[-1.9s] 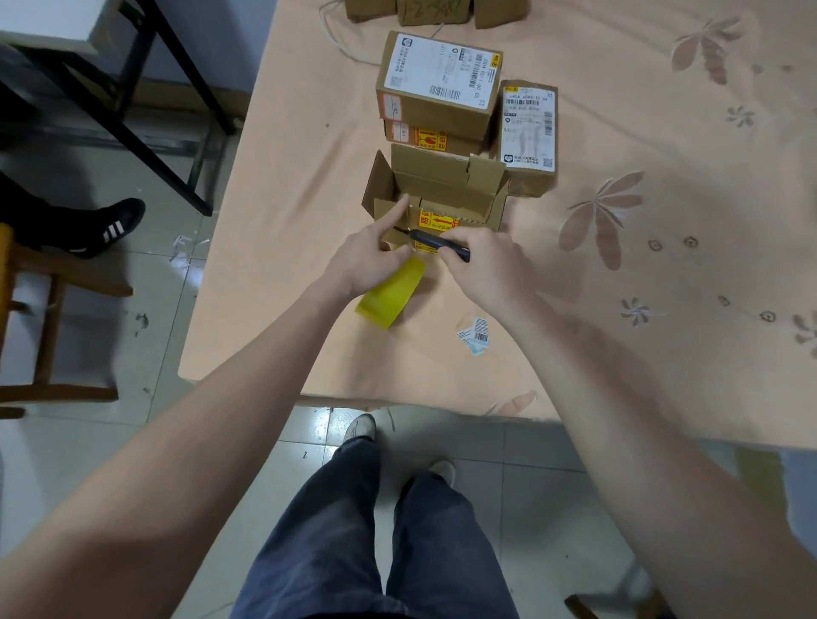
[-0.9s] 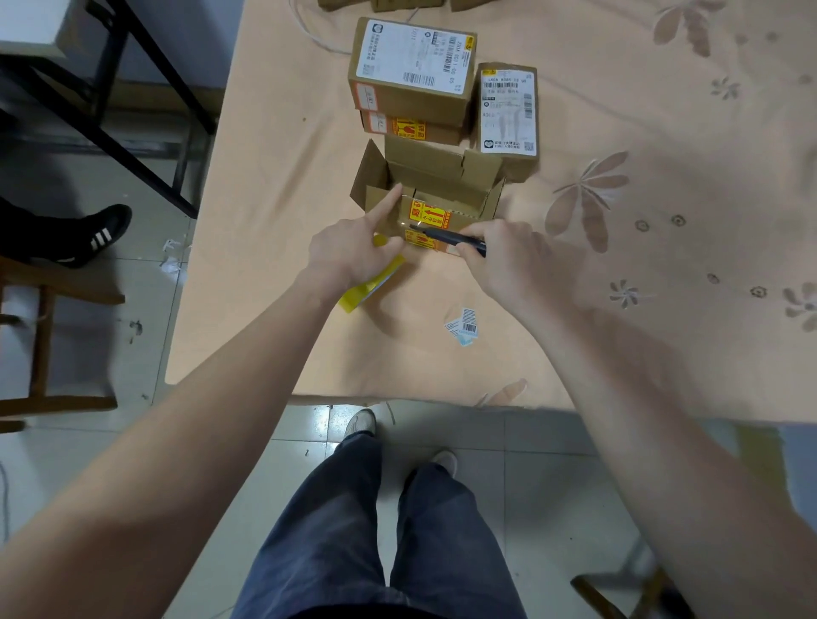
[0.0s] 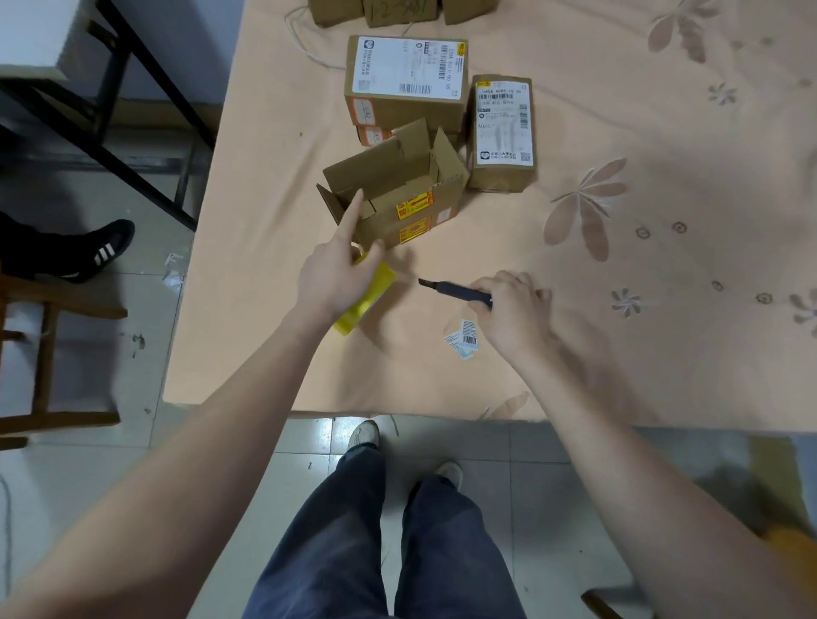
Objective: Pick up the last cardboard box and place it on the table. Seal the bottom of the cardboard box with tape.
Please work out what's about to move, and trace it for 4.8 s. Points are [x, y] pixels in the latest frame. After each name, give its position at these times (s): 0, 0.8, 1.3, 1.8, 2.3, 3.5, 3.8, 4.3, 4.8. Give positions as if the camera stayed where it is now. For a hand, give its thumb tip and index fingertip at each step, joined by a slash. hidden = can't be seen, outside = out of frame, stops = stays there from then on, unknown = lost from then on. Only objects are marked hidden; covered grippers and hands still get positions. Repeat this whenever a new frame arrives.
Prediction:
small cardboard box with yellow and red stickers: [396, 191] [403, 209] [409, 207] [404, 201] [413, 193] [398, 256] stops
roll of yellowish clear tape: [364, 296] [355, 293] [342, 277] [350, 275] [351, 269] [467, 222] [501, 225] [509, 225] [541, 286]
left hand: [376, 239]/[360, 188] [384, 242]/[370, 243] [385, 237]/[367, 230] [363, 219]/[356, 194] [357, 225]/[334, 185] [457, 130]/[454, 134] [485, 124]/[483, 126] [454, 106]/[466, 122] [472, 170]/[474, 188]
right hand: [481, 297]/[469, 288] [391, 241]/[402, 241] [407, 239]/[415, 243] [464, 192]/[489, 176] [429, 250]/[426, 252] [470, 208]/[476, 246] [510, 189]/[517, 228] [510, 162]/[532, 222] [526, 202]/[520, 213]

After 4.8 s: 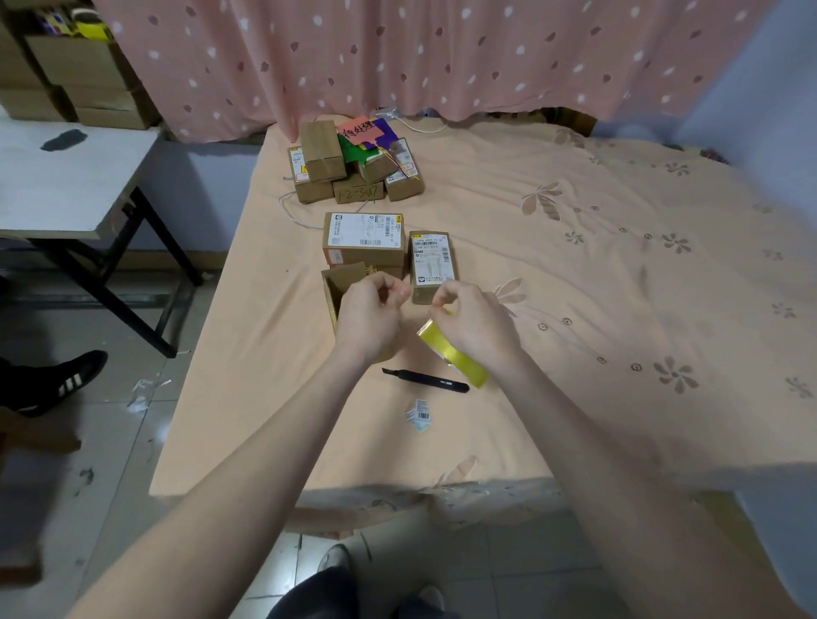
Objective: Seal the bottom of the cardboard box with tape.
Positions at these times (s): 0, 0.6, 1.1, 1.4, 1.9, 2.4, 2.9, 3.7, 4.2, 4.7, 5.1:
small cardboard box with yellow and red stickers: [350, 297] [358, 299] [362, 302] [370, 316] [369, 317] [367, 313] [363, 306] [358, 305] [360, 303] stops
roll of yellowish clear tape: [454, 352] [461, 363] [451, 370] [417, 387] [395, 396] [390, 394] [390, 386] [388, 378] [393, 378] [387, 375] [382, 371]
left hand: [403, 285]/[405, 295] [397, 331]/[376, 309] [367, 346]/[376, 316] [345, 354]/[376, 332] [357, 354]/[377, 335] [358, 351]/[378, 330] [355, 351]/[373, 325] [355, 347]/[368, 329] [357, 343]/[373, 321] [361, 334]/[371, 329] [352, 330]/[373, 333]
right hand: [437, 301]/[435, 308] [456, 315]/[453, 323] [424, 322]/[442, 332] [385, 339]/[407, 348] [370, 349]/[389, 363] [368, 347]/[383, 365] [372, 341]/[388, 355] [365, 339]/[384, 345] [377, 335]/[380, 349] [375, 337]/[378, 344] [370, 328]/[376, 334]

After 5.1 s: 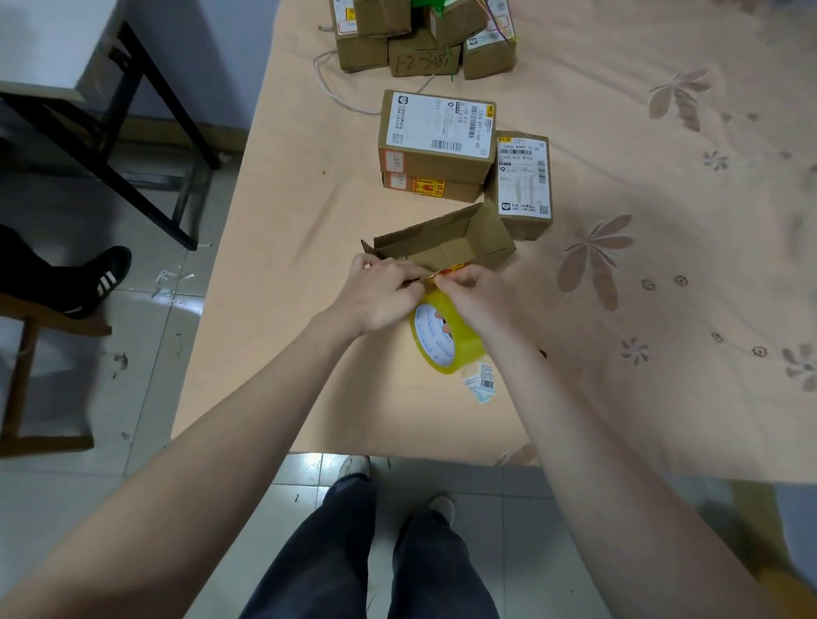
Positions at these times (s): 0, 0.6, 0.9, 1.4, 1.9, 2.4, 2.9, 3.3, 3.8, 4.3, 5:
roll of yellowish clear tape: [447, 331] [446, 322] [441, 319] [445, 334] [447, 327] [434, 318] [416, 330] [410, 332] [393, 343] [391, 334] [382, 328]
black utility knife: [531, 351] [531, 351] [531, 351] [531, 351] [531, 351] [531, 351] [531, 351] [531, 351] [493, 343] [481, 305] [437, 291]
left hand: [416, 277]/[439, 279] [433, 265]/[428, 271] [431, 261]/[423, 270] [428, 258]/[416, 272] [435, 267]/[425, 259] [433, 238]/[428, 252] [410, 253]/[409, 241] [408, 282]/[406, 270] [402, 297]/[407, 277] [397, 290]/[403, 251] [387, 285]/[395, 240]
right hand: [436, 273]/[443, 281] [444, 302]/[436, 304] [436, 292]/[439, 314] [429, 286]/[426, 315] [429, 289]/[426, 306] [425, 302]/[421, 304] [408, 298]/[403, 303] [435, 290]/[426, 309] [499, 353]/[509, 340] [478, 294]/[462, 290] [430, 278]/[416, 263]

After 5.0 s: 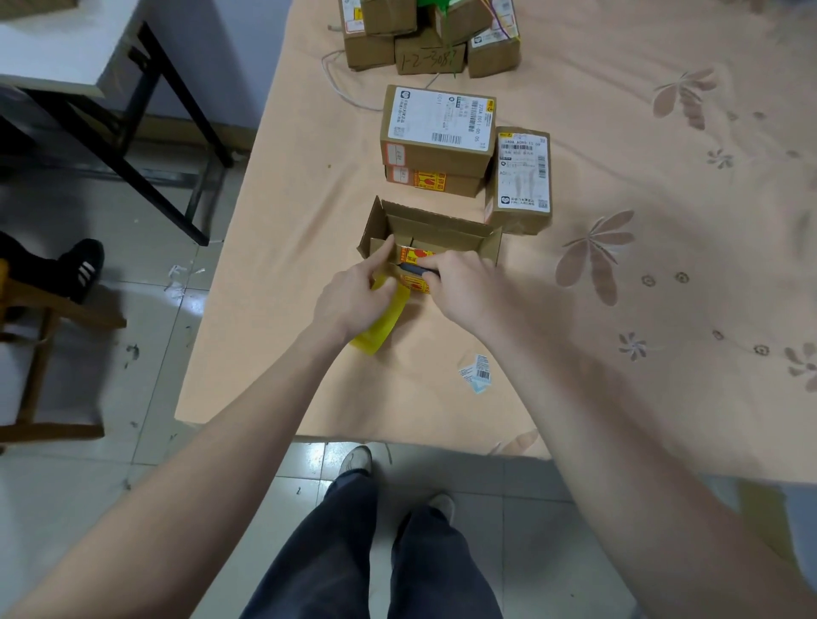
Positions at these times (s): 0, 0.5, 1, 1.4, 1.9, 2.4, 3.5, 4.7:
small cardboard box with yellow and red stickers: [429, 249] [430, 249] [442, 256] [450, 263] [458, 259] [460, 256] [464, 264] [468, 262]
roll of yellowish clear tape: [380, 315] [382, 315] [381, 314] [385, 317] [377, 332] [380, 329] [374, 337] [361, 348]
black utility knife: [429, 273] [418, 275] [448, 283] [465, 294] [495, 323] [473, 345] [483, 350] [483, 350]
left hand: [386, 274]/[395, 230] [389, 273]/[392, 228] [403, 270]/[405, 231] [410, 275]/[415, 236] [405, 289]/[413, 234] [394, 282]/[402, 231] [399, 290]/[397, 238] [402, 309]/[428, 267]
right hand: [427, 267]/[414, 253] [420, 272]/[405, 258] [446, 277]/[440, 269] [463, 291]/[453, 278] [496, 328]/[495, 324] [490, 327]/[478, 315] [418, 262]/[425, 279] [488, 271]/[520, 233]

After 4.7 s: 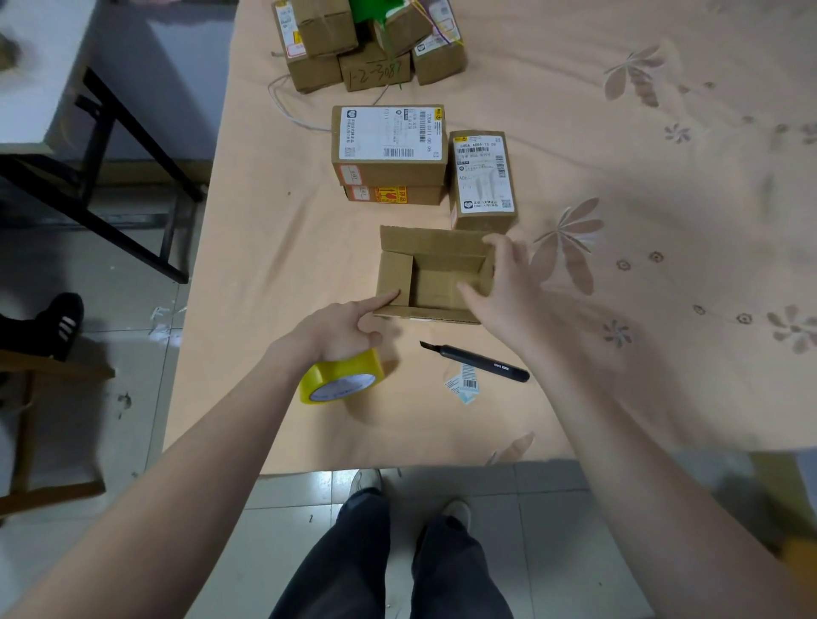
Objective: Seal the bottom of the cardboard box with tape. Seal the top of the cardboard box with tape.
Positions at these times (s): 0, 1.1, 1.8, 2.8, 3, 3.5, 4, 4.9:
small cardboard box with yellow and red stickers: [437, 274] [436, 282] [437, 285] [435, 291] stops
roll of yellowish clear tape: [341, 375] [353, 365] [383, 359] [548, 241] outside hidden hidden hidden
left hand: [378, 330]/[399, 284] [378, 314]/[398, 276] [414, 311]/[420, 261] [591, 182]/[502, 8] unknown
right hand: [459, 280]/[485, 237] [454, 291]/[449, 239] [439, 309]/[451, 266] [621, 133]/[650, 70] unknown

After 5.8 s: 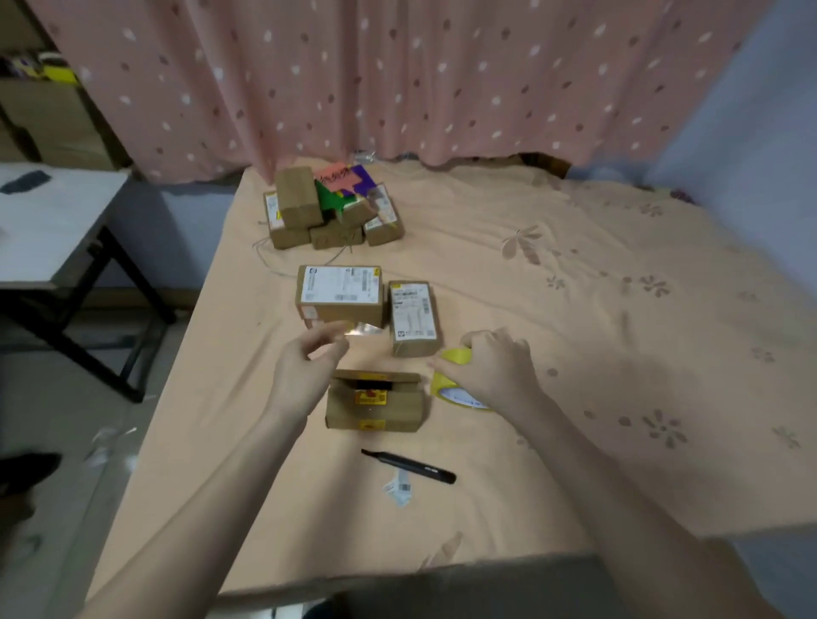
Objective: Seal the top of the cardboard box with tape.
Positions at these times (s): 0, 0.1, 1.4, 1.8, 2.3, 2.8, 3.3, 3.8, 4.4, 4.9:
roll of yellowish clear tape: [465, 379] [448, 385] [430, 391] [434, 388] [432, 389] [434, 390] [434, 387] [428, 390] [462, 393] [464, 399]
left hand: [344, 339]/[350, 323] [333, 367]/[343, 325] [324, 373]/[339, 371] [320, 377]/[326, 383] [320, 385]/[327, 391] [314, 392]/[322, 387] [369, 398]/[343, 366] [377, 409]/[353, 368] [388, 421]/[352, 369] [389, 424]/[357, 368]
right hand: [424, 352]/[466, 362] [410, 361]/[442, 365] [397, 379]/[426, 379] [389, 376]/[411, 370] [386, 377]/[413, 373] [392, 378]/[413, 373] [389, 374]/[402, 371] [387, 356]/[407, 371] [425, 377]/[457, 382] [430, 387]/[460, 381]

